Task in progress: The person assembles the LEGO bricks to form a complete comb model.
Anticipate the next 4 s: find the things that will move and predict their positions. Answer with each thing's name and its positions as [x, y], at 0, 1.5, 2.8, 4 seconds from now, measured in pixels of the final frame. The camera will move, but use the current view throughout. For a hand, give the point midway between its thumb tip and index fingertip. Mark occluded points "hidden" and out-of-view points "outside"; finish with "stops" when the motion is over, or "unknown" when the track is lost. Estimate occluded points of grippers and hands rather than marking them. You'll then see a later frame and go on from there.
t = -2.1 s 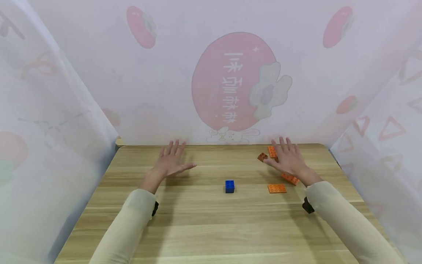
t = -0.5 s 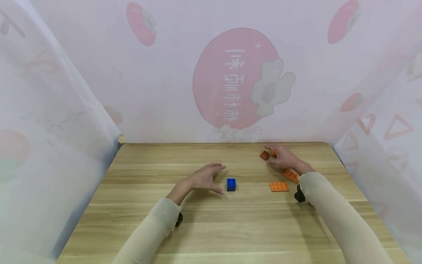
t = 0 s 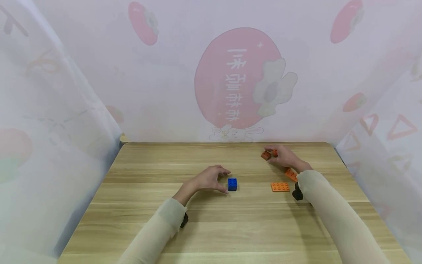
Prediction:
brown square LEGO brick: [266, 155] [265, 156] [254, 163] [239, 176]
right hand: [258, 154] [256, 155] [246, 163] [231, 177]

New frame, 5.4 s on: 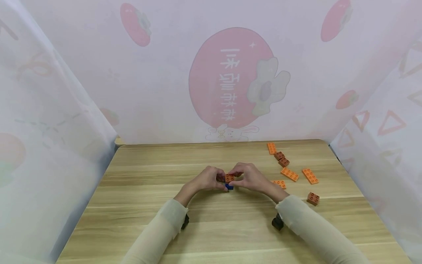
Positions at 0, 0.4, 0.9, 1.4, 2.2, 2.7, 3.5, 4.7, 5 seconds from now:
right hand: [220, 179] [219, 179] [220, 179] [220, 179] [220, 179] [221, 179] [235, 178] [262, 183] [264, 185]

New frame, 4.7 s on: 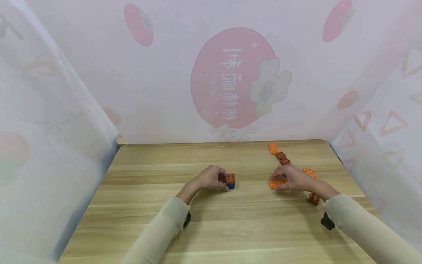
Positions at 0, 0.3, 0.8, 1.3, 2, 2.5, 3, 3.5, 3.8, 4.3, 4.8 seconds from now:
flat orange LEGO plate: [278, 184] [278, 185] [278, 184] [276, 182] [267, 177] [260, 176] [250, 174] [242, 175] [239, 175] [236, 175] [235, 176]
right hand: [264, 183] [265, 185] [265, 184] [263, 182] [254, 178] [247, 177] [238, 176] [230, 175] [227, 175] [224, 176] [223, 177]

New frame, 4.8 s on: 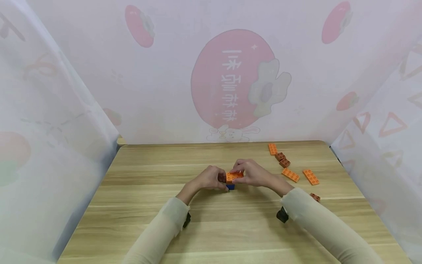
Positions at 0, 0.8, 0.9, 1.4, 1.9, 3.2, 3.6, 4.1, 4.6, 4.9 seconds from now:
right hand: [223, 177] [222, 177] [222, 177] [222, 178] [223, 178] [248, 175] [261, 176] [278, 181] [291, 186] [296, 189]

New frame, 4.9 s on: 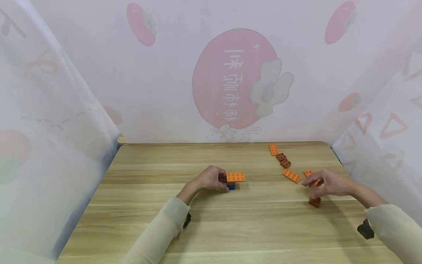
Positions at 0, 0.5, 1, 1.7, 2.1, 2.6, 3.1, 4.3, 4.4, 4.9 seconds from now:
brown square LEGO brick: [315, 201] [315, 201] [314, 201] [312, 201] [309, 198] [302, 192] [293, 185] [274, 176] [271, 176] [260, 174]
right hand: [297, 189] [303, 197] [304, 200] [302, 199] [299, 197] [292, 191] [282, 185] [264, 176] [262, 175] [250, 174]

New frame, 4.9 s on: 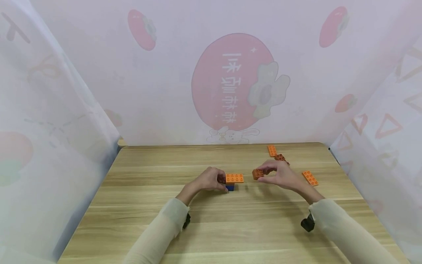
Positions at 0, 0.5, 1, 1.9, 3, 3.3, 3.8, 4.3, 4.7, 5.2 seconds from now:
brown square LEGO brick: [258, 174] [247, 173] [237, 173] [230, 175] stops
right hand: [249, 175] [237, 174] [227, 175] [221, 176] [221, 177] [221, 177] [221, 177] [221, 177] [222, 177] [230, 174]

